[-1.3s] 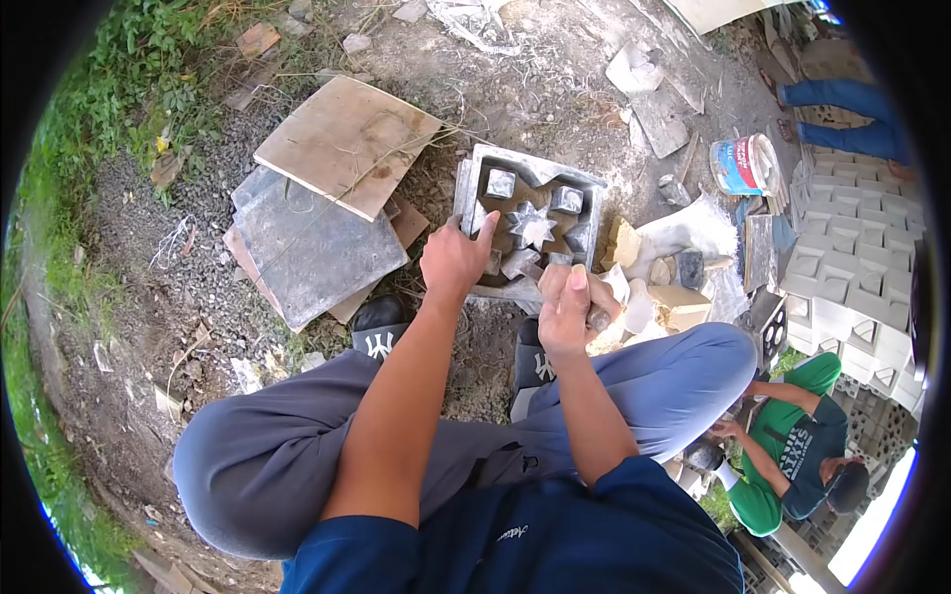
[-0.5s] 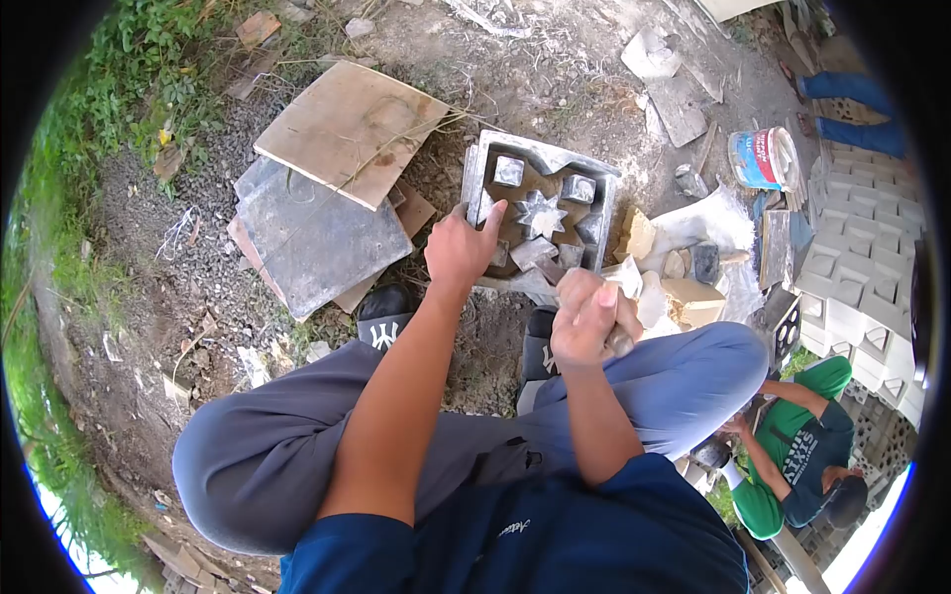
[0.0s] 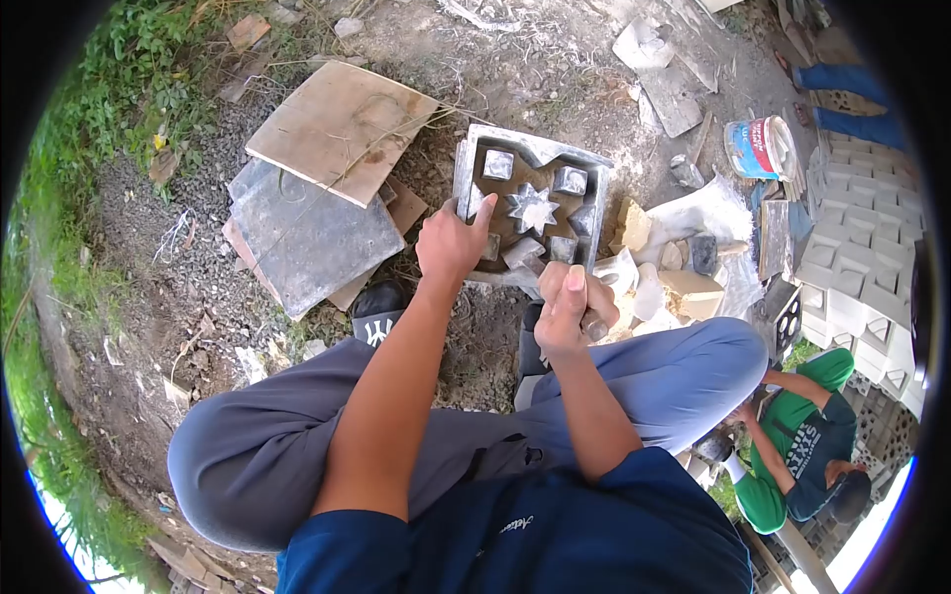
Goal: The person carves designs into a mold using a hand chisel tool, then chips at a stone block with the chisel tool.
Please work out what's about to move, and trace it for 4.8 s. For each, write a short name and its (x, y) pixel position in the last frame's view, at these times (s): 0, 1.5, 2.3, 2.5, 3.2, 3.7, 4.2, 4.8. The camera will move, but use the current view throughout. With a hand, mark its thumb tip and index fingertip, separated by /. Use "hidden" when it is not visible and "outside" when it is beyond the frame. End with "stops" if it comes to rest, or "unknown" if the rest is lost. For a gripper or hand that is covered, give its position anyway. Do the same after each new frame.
metal hand chisel tool with a flat head: (547, 276) (545, 272) (541, 279) (537, 277) (527, 255) (529, 248) (537, 247) (541, 256)
right hand: (580, 278)/(570, 312) (574, 272)/(565, 306) (567, 285)/(566, 305) (560, 299)/(567, 312) (547, 260)/(547, 281) (546, 246)/(545, 270) (543, 241)/(547, 262) (531, 263)/(539, 286)

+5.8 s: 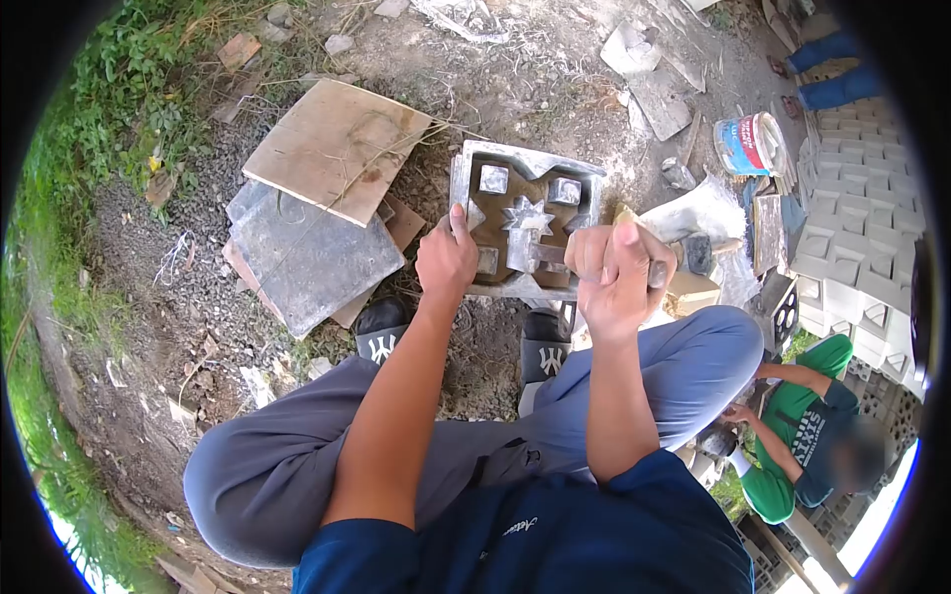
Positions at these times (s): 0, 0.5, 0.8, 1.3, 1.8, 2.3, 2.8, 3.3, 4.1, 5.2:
metal hand chisel tool with a flat head: (562, 257) (526, 225) (502, 217) (494, 223) (508, 227) (508, 228) (502, 231) (503, 249) (509, 242) (503, 236)
right hand: (629, 219)/(614, 279) (612, 164)/(577, 222) (568, 194)/(519, 212) (554, 172)/(523, 217) (570, 209)/(538, 239) (562, 196)/(536, 237) (546, 182)/(525, 229) (562, 239)/(534, 254) (568, 233)/(533, 240) (555, 214)/(525, 224)

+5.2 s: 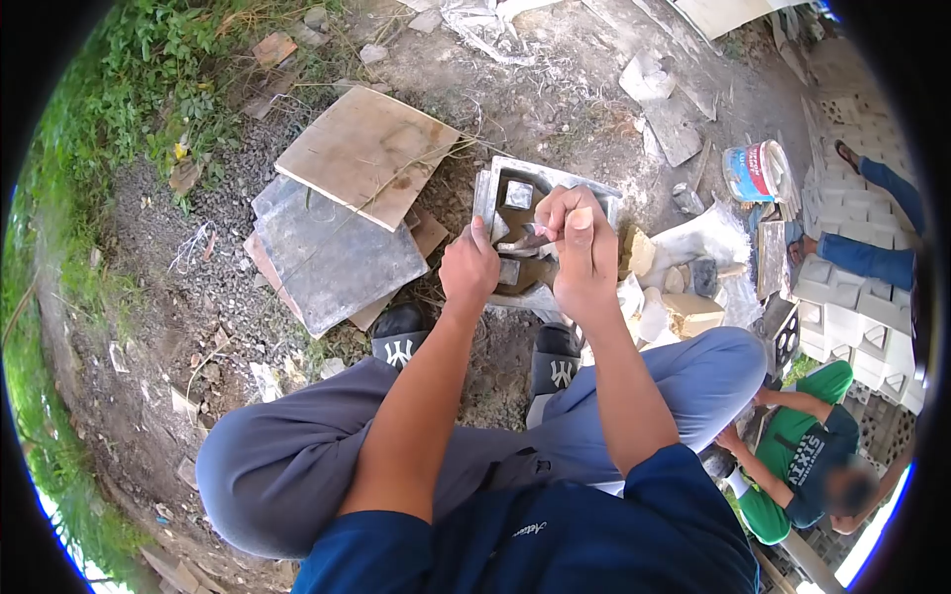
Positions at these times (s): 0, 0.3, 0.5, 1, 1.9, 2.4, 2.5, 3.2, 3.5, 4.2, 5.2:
metal hand chisel tool with a flat head: (541, 241) (545, 242) (596, 251) (625, 270) (608, 267) (604, 270) (606, 274) (599, 276) (599, 280) (571, 277) (572, 285)
right hand: (590, 223)/(559, 233) (596, 225)/(565, 235) (701, 241)/(657, 256) (713, 273)/(677, 287) (651, 262)/(628, 278) (642, 276)/(617, 286) (649, 292)/(623, 296) (642, 289)/(618, 296) (643, 303)/(617, 303) (607, 289)/(586, 296) (621, 286)/(602, 313)

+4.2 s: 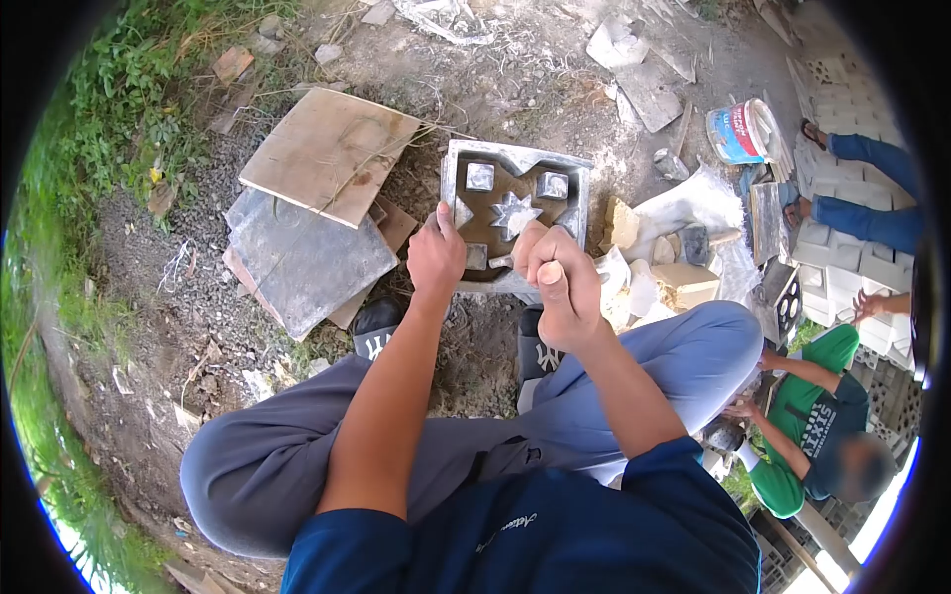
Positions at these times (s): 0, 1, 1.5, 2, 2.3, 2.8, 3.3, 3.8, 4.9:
metal hand chisel tool with a flat head: (516, 260) (520, 268) (521, 259) (516, 261) (523, 259) (655, 213) (671, 212) (605, 199) (613, 213)
right hand: (553, 270)/(538, 278) (571, 264)/(559, 295) (568, 261)/(565, 298) (532, 250)/(545, 285) (551, 233)/(549, 272) (766, 211)/(724, 236) (736, 204)/(708, 230) (596, 158)/(599, 185) (610, 206)/(626, 204)

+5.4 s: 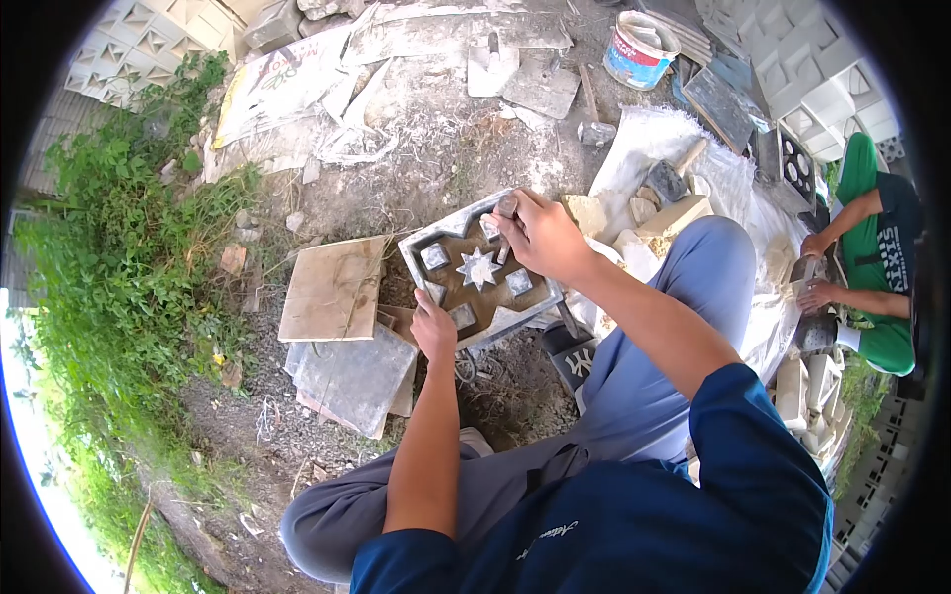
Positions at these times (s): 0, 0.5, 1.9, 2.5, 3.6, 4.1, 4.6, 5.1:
metal hand chisel tool with a flat head: (505, 232) (503, 239) (505, 225) (512, 229) (511, 240) (520, 245) (527, 255) (538, 266)
right hand: (490, 229)/(509, 220) (497, 227)/(506, 223) (504, 221)/(505, 205) (517, 218)/(516, 206) (520, 232)/(515, 225) (521, 237)/(523, 229) (529, 248)/(533, 237) (543, 268)/(539, 252)

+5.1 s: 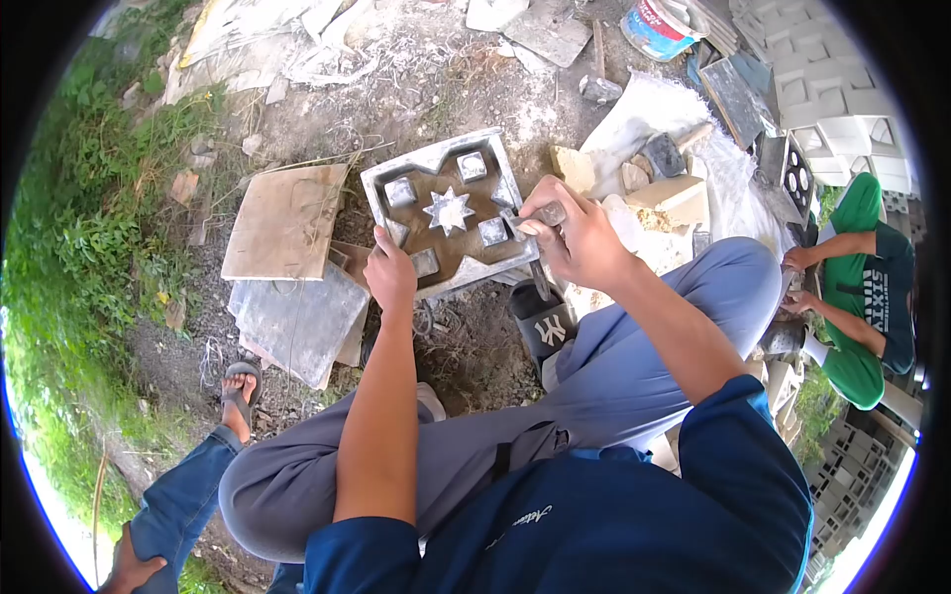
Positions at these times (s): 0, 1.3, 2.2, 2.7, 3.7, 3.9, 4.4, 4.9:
metal hand chisel tool with a flat head: (526, 220) (485, 196) (484, 181) (487, 175) (487, 178) (491, 182) (481, 176) (481, 177)
right hand: (531, 223)/(531, 204) (495, 194)/(486, 179) (499, 170)/(486, 155) (497, 161)/(492, 147) (491, 175)/(499, 160) (494, 177)/(497, 157) (483, 174)/(490, 156) (486, 172)/(494, 153)

